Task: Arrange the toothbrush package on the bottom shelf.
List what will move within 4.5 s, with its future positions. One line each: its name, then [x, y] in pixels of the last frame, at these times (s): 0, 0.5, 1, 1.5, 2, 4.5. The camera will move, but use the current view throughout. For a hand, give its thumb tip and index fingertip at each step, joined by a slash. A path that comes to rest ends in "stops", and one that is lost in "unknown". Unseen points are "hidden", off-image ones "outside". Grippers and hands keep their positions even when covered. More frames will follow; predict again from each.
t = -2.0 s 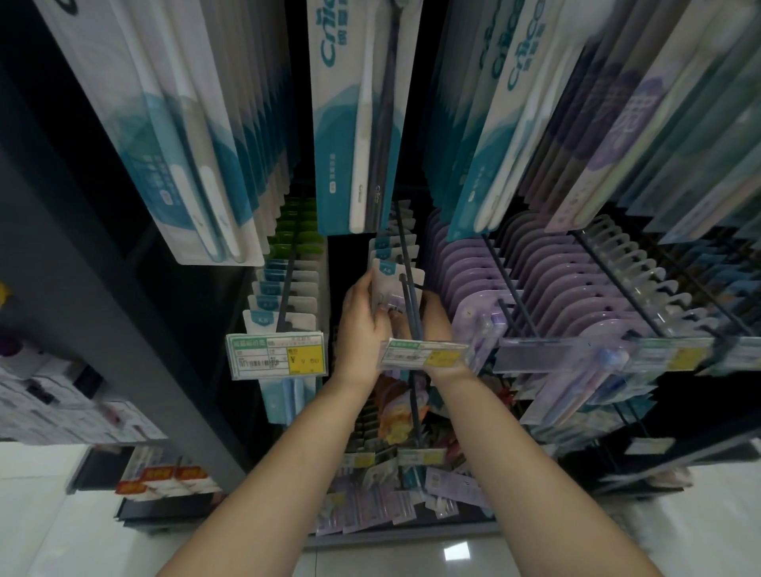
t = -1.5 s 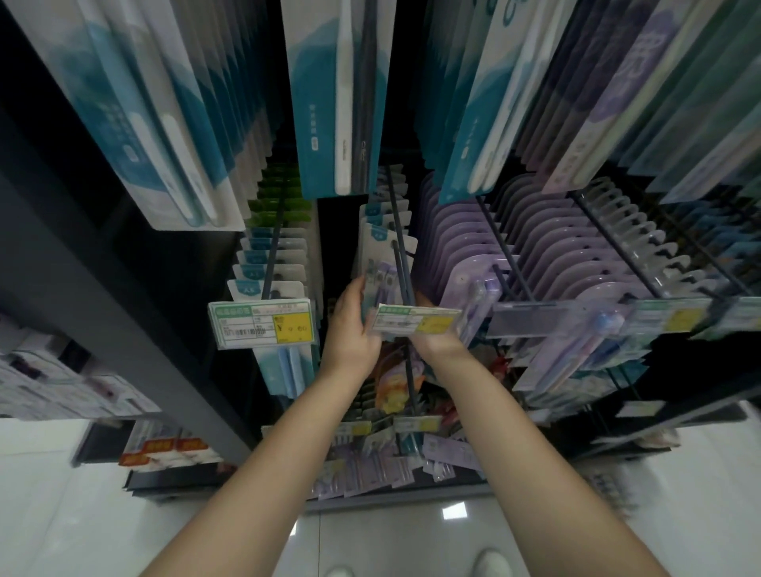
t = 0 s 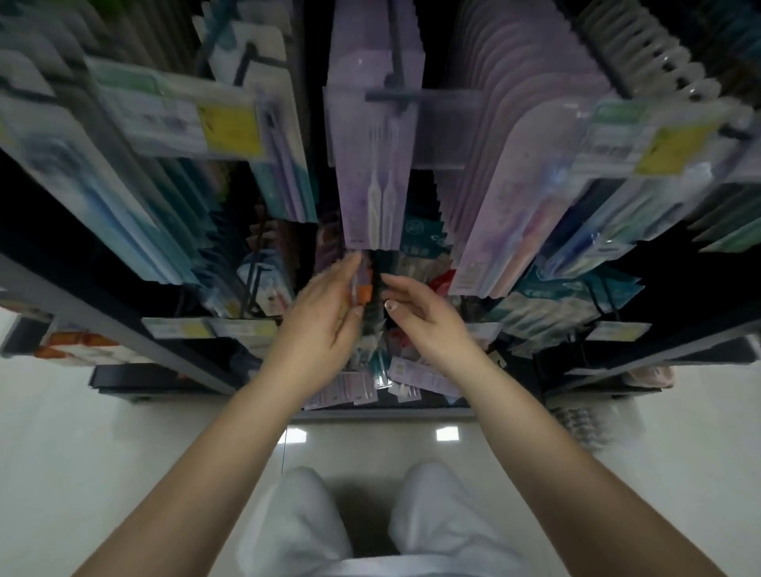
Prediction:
red family toothbrush pack: [441, 283] [441, 283] [441, 283] [441, 283] [441, 283] [495, 375]
left hand: [362, 303]/[358, 246] [408, 351]/[419, 312] [412, 407]/[424, 371] [409, 373]/[412, 340] [432, 319]/[437, 315] [502, 384]/[506, 378]
right hand: [388, 306]/[377, 277] [406, 349]/[392, 322] [427, 387]/[420, 355] [466, 363]/[462, 334] [458, 314]/[466, 290] [521, 366]/[514, 349]

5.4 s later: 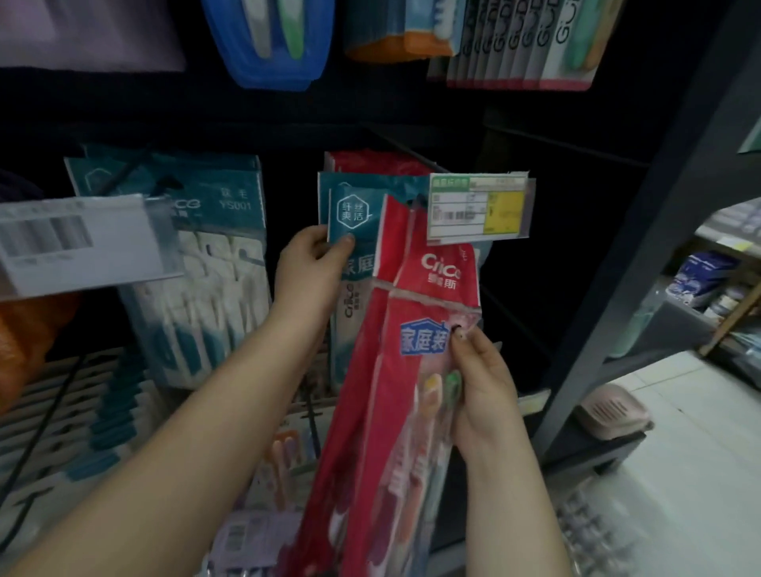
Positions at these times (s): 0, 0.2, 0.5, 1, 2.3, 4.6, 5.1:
red family toothbrush pack: [410, 410] [421, 419] [460, 393] [502, 391] [504, 417] [419, 397] [427, 391]
red family toothbrush pack: [351, 399] [351, 408] [377, 407] [420, 407] [456, 409] [363, 391] [371, 387]
teal family toothbrush pack: [360, 268] [367, 274] [378, 278] [381, 309] [231, 442] hidden [188, 309]
left hand: [350, 232]/[348, 228] [352, 228]/[355, 235] [334, 202]/[340, 212] [361, 200]/[382, 197] [172, 298]/[198, 309] unknown
right hand: [449, 329]/[439, 327] [472, 328]/[457, 316] [527, 318]/[521, 311] [564, 315]/[557, 308] [525, 329]/[479, 320] [435, 332]/[415, 327] [453, 329]/[430, 322]

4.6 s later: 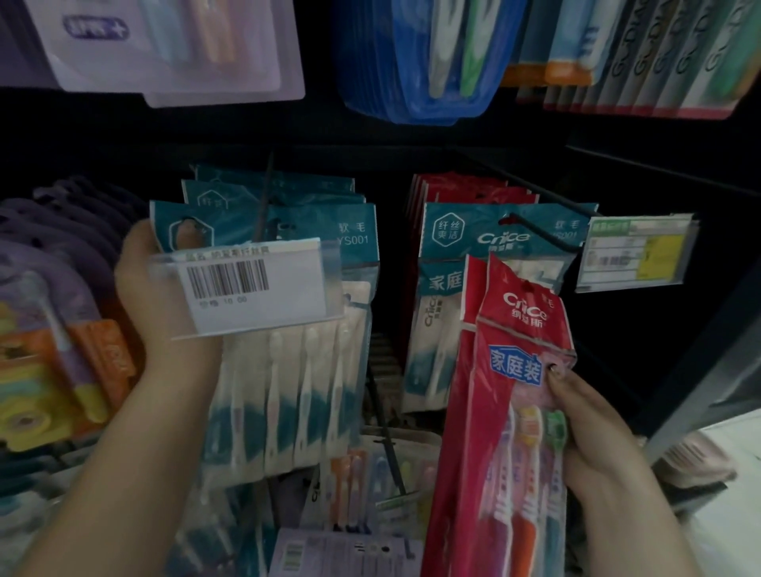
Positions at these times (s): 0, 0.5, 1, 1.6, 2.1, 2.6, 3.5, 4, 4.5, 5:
red family toothbrush pack: [518, 440] [527, 435] [560, 441] [593, 451] [633, 463] [663, 474] [714, 318] [611, 456] [576, 440] [581, 420]
red family toothbrush pack: [455, 428] [465, 424] [492, 429] [522, 439] [551, 448] [583, 457] hidden hidden [526, 298] [528, 306]
teal family toothbrush pack: hidden [299, 336] [322, 234] stops
teal family toothbrush pack: [449, 303] [449, 303] [463, 302] [481, 314] [486, 360] [454, 421] [520, 452] [357, 457] [264, 432] [282, 462]
right hand: [540, 372]/[510, 362] [561, 371]/[528, 359] [603, 370]/[568, 357] [639, 378]/[603, 365] [665, 382]/[652, 379] [674, 385]/[674, 390] [739, 409]/[732, 402] [669, 379]/[660, 381] [629, 370]/[612, 367] [632, 377]/[610, 368]

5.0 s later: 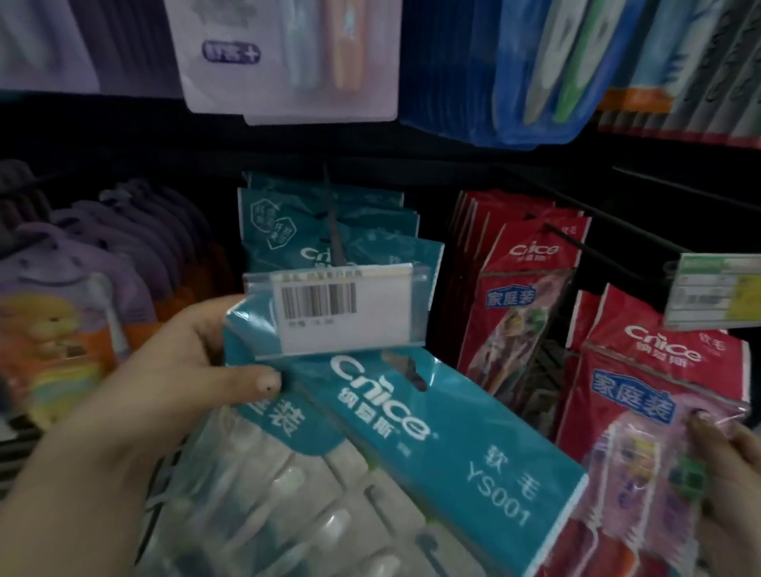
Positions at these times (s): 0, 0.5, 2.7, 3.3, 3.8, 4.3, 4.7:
red family toothbrush pack: [636, 458] [622, 458] [606, 461] [598, 464] [595, 447] [620, 442] [624, 440]
red family toothbrush pack: [578, 333] [563, 327] [535, 371] [524, 378] [530, 383] [608, 406] [604, 415]
teal family toothbrush pack: [345, 488] [321, 408] [415, 365] stops
left hand: [278, 410]/[308, 340] [216, 279]/[250, 266] [380, 377]/[354, 371] [569, 306]/[567, 279] [618, 296]/[595, 269] [697, 294]/[741, 251] [707, 282]/[733, 259]
right hand: [701, 419]/[665, 404] [693, 415]/[654, 409] [659, 400]/[642, 401] [659, 390]/[653, 387] [659, 385]/[652, 383] [692, 390]/[684, 384] [699, 386]/[689, 382]

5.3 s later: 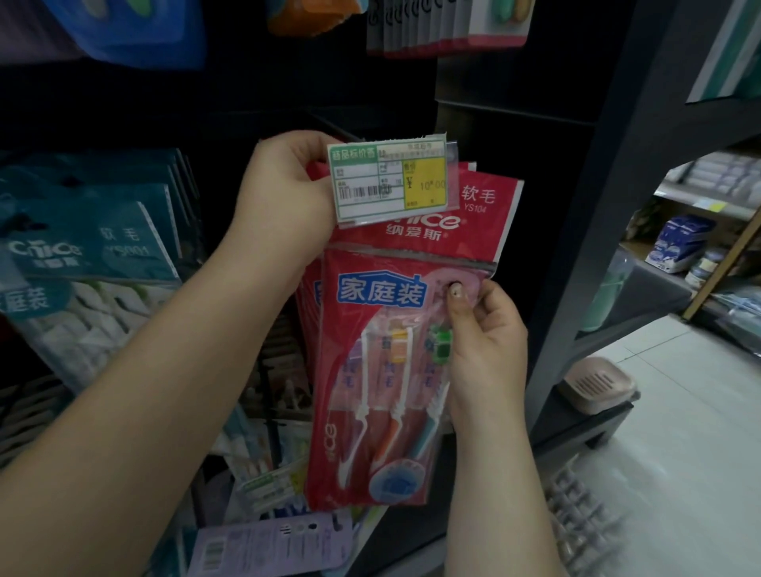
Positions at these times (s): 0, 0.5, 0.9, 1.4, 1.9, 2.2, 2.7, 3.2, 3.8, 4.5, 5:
red family toothbrush pack: [395, 345] [409, 344] [406, 352] [384, 346] [384, 344] [381, 345] [384, 304] [368, 302] [358, 284] [343, 267] [345, 272]
left hand: [378, 169]/[372, 168] [351, 168]/[347, 163] [322, 178]/[356, 172] [385, 190]/[372, 164] [389, 169]/[368, 158] [379, 162]/[367, 162] [362, 176]/[367, 168] [345, 212]/[309, 168] [319, 237]/[306, 232] [314, 218]/[303, 220] [309, 267]/[286, 243]
right hand: [449, 280]/[441, 279] [461, 287]/[450, 289] [455, 281]/[446, 278] [427, 277]/[422, 277] [436, 270]/[425, 271] [430, 272]/[420, 279] [430, 299]/[450, 253] [367, 304]/[451, 270] [337, 317]/[423, 280] [333, 300]/[390, 257] [341, 334]/[394, 284]

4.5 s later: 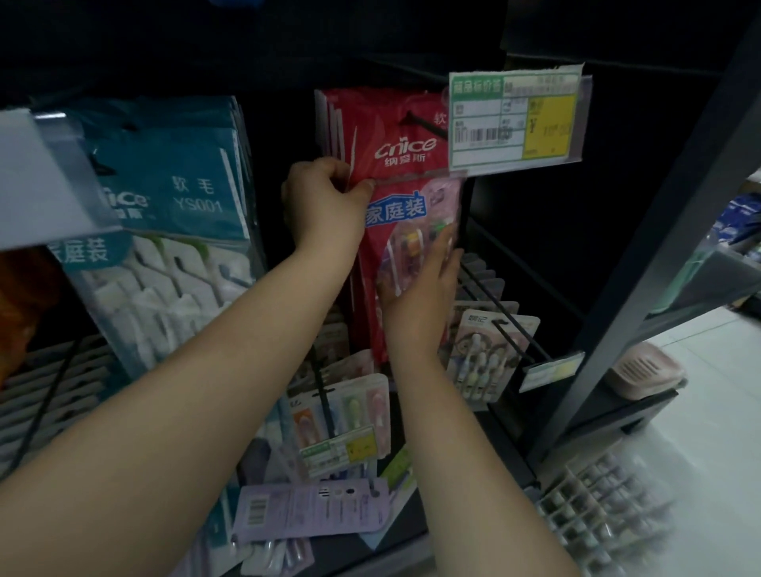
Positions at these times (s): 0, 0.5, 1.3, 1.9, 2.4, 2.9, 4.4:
clear pack of pastel toothbrushes: [339, 434] [339, 434] [339, 434] [335, 474] [344, 495] [347, 495] [351, 484]
left hand: [375, 178]/[361, 180] [369, 232]/[343, 204] [295, 373]/[282, 345] [296, 416]/[303, 376] [288, 404]/[300, 377] [297, 398]/[314, 381] [295, 408]/[301, 407]
right hand: [387, 269]/[451, 224] [395, 304]/[454, 254] [379, 416]/[375, 391] [384, 415]/[365, 417] [392, 433]/[384, 441] [394, 430]/[384, 442] [392, 427]/[391, 440]

